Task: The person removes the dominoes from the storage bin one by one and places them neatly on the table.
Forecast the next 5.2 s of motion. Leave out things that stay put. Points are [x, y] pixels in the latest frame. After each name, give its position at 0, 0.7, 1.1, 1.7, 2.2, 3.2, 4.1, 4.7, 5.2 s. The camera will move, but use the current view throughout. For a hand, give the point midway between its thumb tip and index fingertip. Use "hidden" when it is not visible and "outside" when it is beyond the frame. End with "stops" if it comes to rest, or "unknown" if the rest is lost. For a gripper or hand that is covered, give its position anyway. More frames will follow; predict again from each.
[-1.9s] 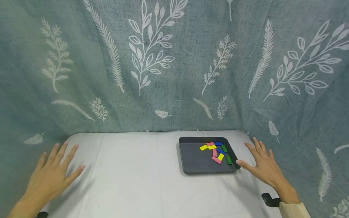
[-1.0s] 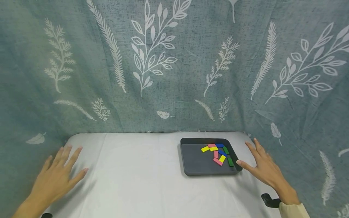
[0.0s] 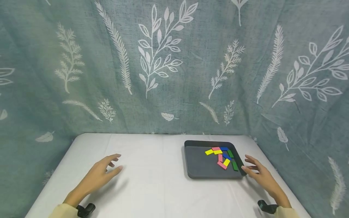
left hand: [128, 158] [151, 157] [162, 157] [179, 157] [196, 152] [214, 150] [215, 153] stops

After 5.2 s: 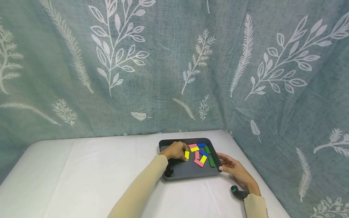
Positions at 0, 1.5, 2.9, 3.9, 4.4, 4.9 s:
yellow domino: [187, 156] [159, 148] [108, 161] [90, 167] stops
left hand: [192, 154] [165, 146] [116, 159] [100, 165] [101, 165] [105, 156]

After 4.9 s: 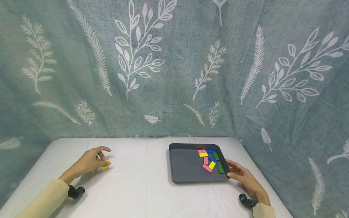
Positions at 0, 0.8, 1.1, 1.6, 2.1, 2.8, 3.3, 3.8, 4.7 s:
left hand: [118, 155] [155, 149] [167, 148] [187, 147] [203, 150] [207, 157] [208, 161] stops

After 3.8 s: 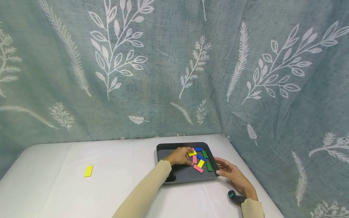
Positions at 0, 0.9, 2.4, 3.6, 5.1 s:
pink domino: [195, 159] [192, 160] [183, 152] [145, 153] [107, 165]
left hand: [197, 157] [196, 159] [186, 152] [149, 152] [113, 163]

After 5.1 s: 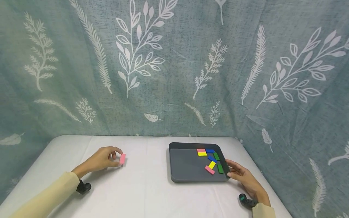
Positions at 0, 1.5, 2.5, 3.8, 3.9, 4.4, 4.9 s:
pink domino: [123, 159] [116, 164] stops
left hand: [128, 157] [126, 152] [167, 147] [209, 153] [211, 153] [213, 162] [216, 162]

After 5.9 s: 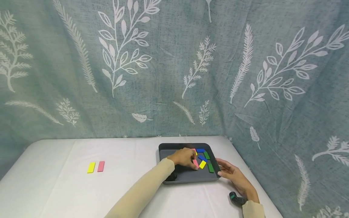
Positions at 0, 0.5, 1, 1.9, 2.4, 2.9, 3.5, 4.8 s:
pink domino: [196, 163] [196, 164] [195, 160] [178, 153] [164, 152] [153, 154] [136, 156] [111, 165]
left hand: [200, 163] [198, 163] [198, 158] [180, 152] [167, 151] [157, 152] [140, 155] [116, 163]

